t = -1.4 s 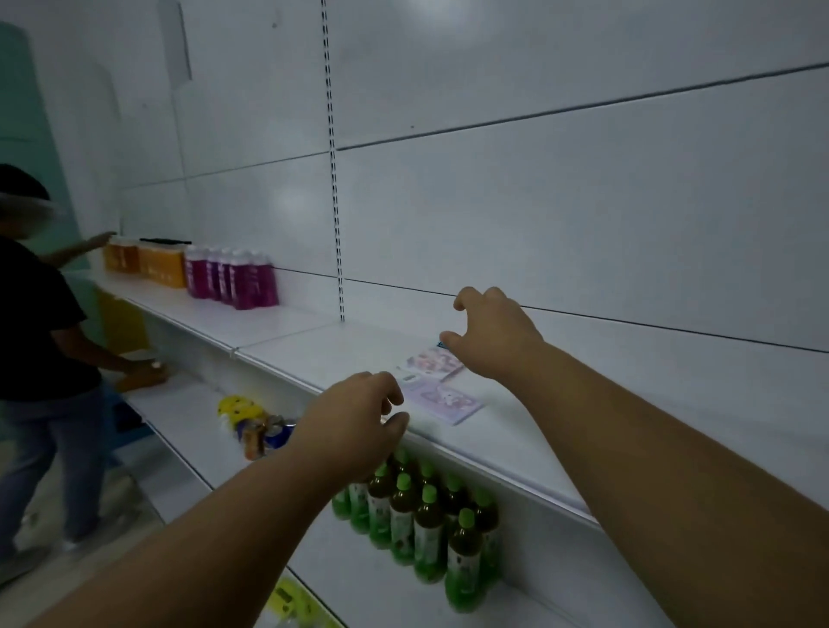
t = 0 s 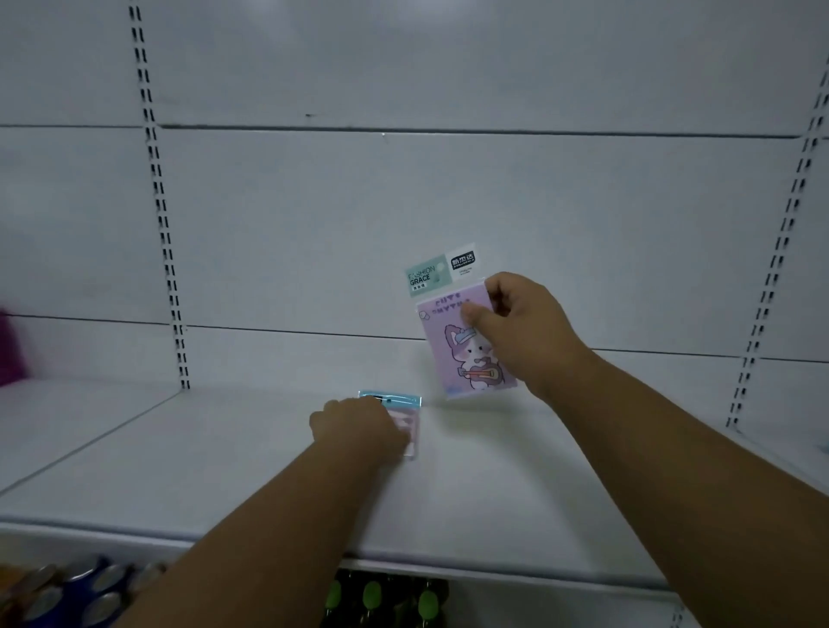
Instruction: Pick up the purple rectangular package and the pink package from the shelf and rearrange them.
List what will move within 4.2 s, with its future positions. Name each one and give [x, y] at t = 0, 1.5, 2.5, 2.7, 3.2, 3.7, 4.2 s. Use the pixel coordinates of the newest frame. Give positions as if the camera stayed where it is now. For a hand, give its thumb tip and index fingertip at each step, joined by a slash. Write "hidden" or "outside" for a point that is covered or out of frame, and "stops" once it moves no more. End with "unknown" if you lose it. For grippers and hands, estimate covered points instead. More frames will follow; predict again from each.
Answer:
purple rectangular cat-print packages: [461, 326] outside outside outside outside outside outside
pink packages with blue headers: [399, 421] outside outside outside outside stops
left hand: [405, 426]/[373, 413] outside outside outside outside outside outside
right hand: [468, 303]/[471, 306] outside outside outside outside outside outside

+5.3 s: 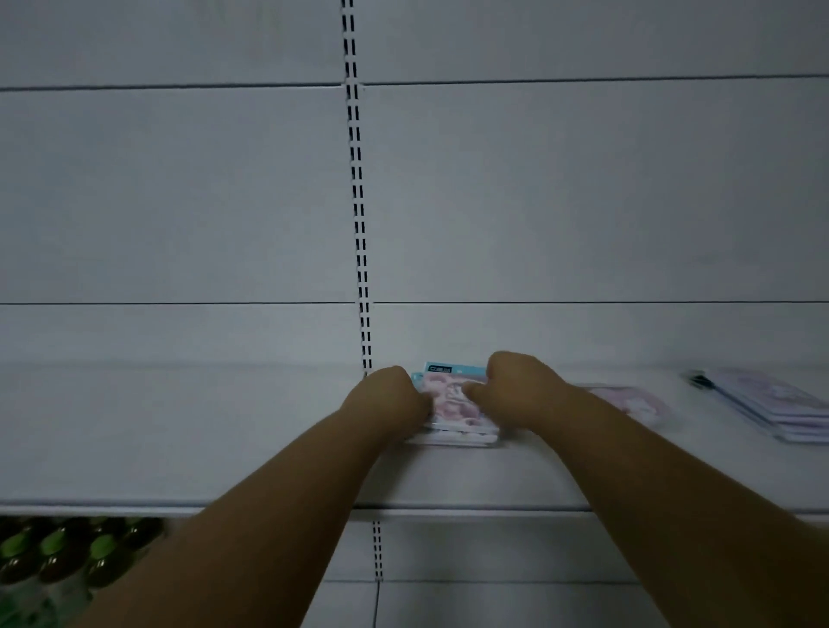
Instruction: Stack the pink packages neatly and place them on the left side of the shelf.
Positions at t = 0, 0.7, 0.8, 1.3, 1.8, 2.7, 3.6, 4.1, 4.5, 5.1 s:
pink packages with blue headers: [453, 405] [451, 378] [451, 379] [450, 378] [450, 374] [444, 360] [446, 405] stops
left hand: [424, 395]/[410, 401] [438, 399]/[428, 363] [442, 392]/[440, 362] [424, 407]/[435, 381] [422, 399]/[422, 377] [420, 385]/[406, 376] [420, 443]/[395, 443] [410, 432]/[393, 441] [408, 420]/[390, 438] [404, 417]/[391, 426]
right hand: [464, 381]/[485, 378] [454, 381]/[460, 363] [454, 384]/[459, 365] [454, 397]/[449, 384] [462, 410]/[471, 391] [467, 384]/[472, 389] [485, 446]/[498, 447] [485, 433]/[497, 439] [482, 425]/[505, 443] [485, 421]/[499, 433]

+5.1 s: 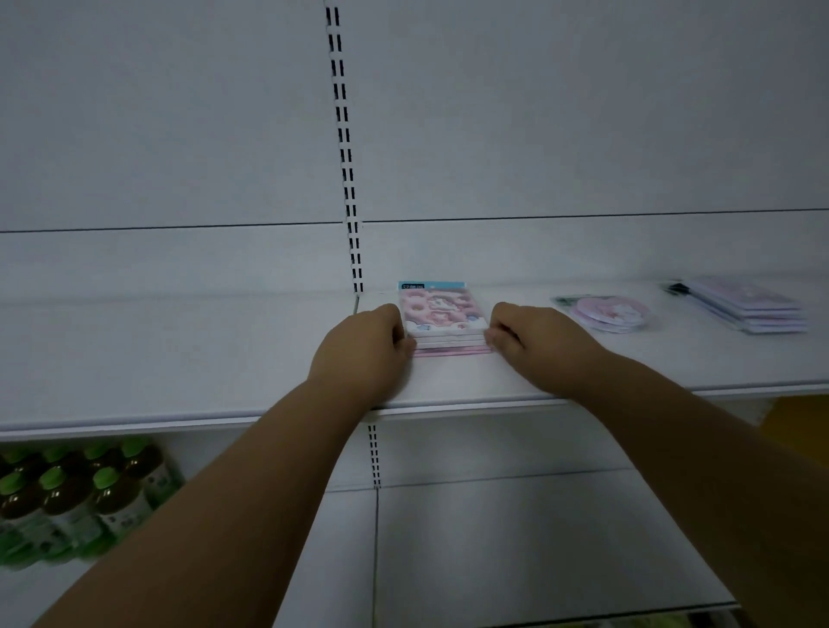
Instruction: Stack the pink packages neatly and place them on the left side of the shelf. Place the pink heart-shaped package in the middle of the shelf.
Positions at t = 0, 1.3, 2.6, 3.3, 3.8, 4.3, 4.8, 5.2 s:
pink heart-shaped package: [607, 312] [607, 312] [607, 312] [622, 310] [625, 311] [619, 324] [616, 324] [638, 321]
left hand: [408, 329]/[395, 338] [406, 343]/[396, 354] [406, 278]/[401, 291] [601, 320]/[583, 305] [595, 320]/[590, 319] [597, 325]/[585, 326] [598, 325]/[581, 322] [646, 308]/[631, 298]
right hand: [487, 327]/[500, 338] [494, 344]/[500, 350] [506, 282]/[517, 308] [638, 308]/[643, 312] [644, 316]/[645, 317] [650, 330]/[651, 337] [652, 328]/[653, 329] [718, 296]/[709, 295]

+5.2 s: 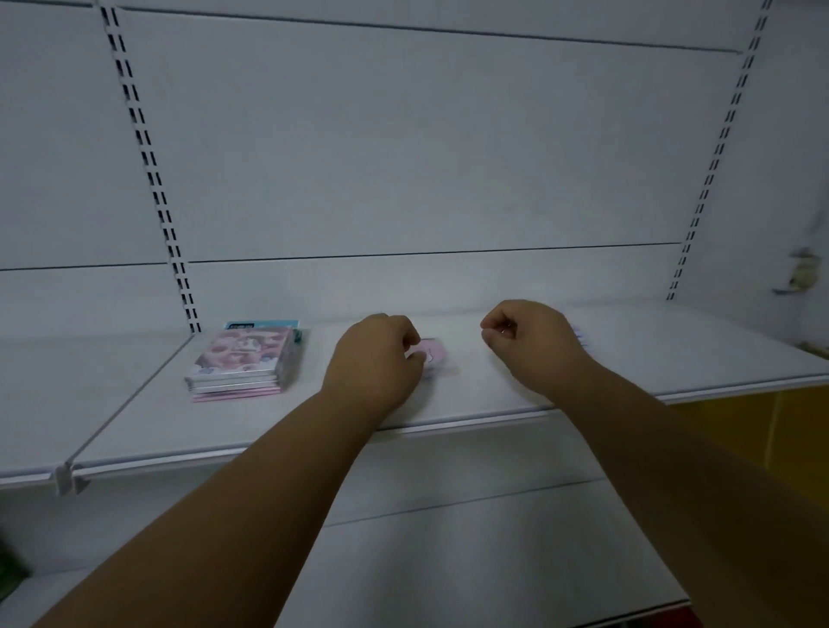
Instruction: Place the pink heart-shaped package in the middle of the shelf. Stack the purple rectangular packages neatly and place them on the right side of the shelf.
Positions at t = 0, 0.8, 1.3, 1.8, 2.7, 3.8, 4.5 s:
purple rectangular cat-print packages: [580, 338] [555, 330] [558, 303] [561, 305] [555, 334] stops
left hand: [420, 343]/[414, 333] [537, 322]/[516, 331] [567, 339]/[556, 306] [553, 334]/[574, 314] [529, 319]/[505, 343] [532, 347]/[517, 356] [535, 353]/[520, 360]
right hand: [488, 329]/[484, 329] [563, 321]/[578, 329] [559, 280]/[560, 274] [566, 293]/[552, 288] [563, 307]/[598, 336] [576, 353]/[592, 356] [581, 360]/[593, 361]

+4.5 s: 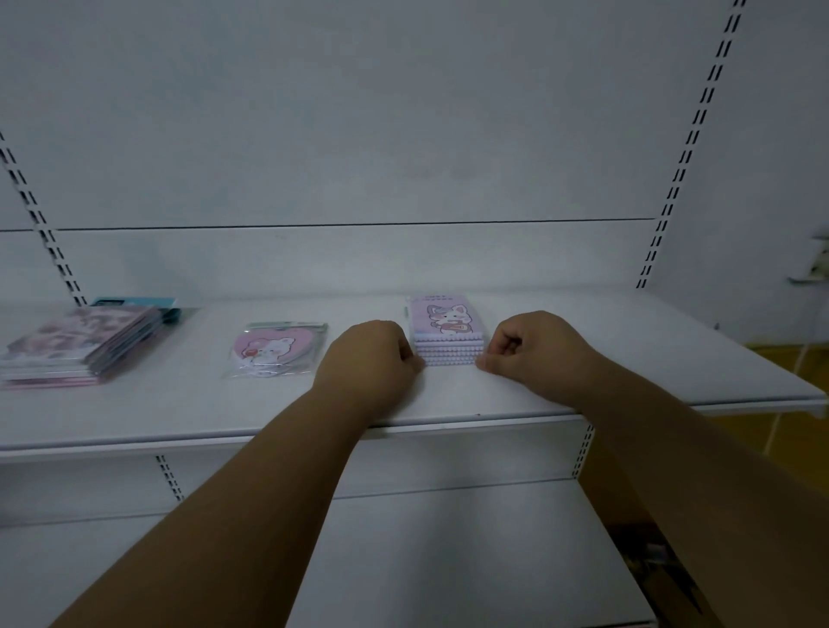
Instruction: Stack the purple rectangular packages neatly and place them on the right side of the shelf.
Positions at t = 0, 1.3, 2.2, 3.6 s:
left hand: [418, 350]/[403, 356] [408, 305]/[413, 313] [412, 320]/[402, 352] [412, 318]/[406, 327]
right hand: [475, 361]/[491, 363] [469, 303]/[474, 321] [477, 314]/[487, 348] [478, 313]/[484, 318]

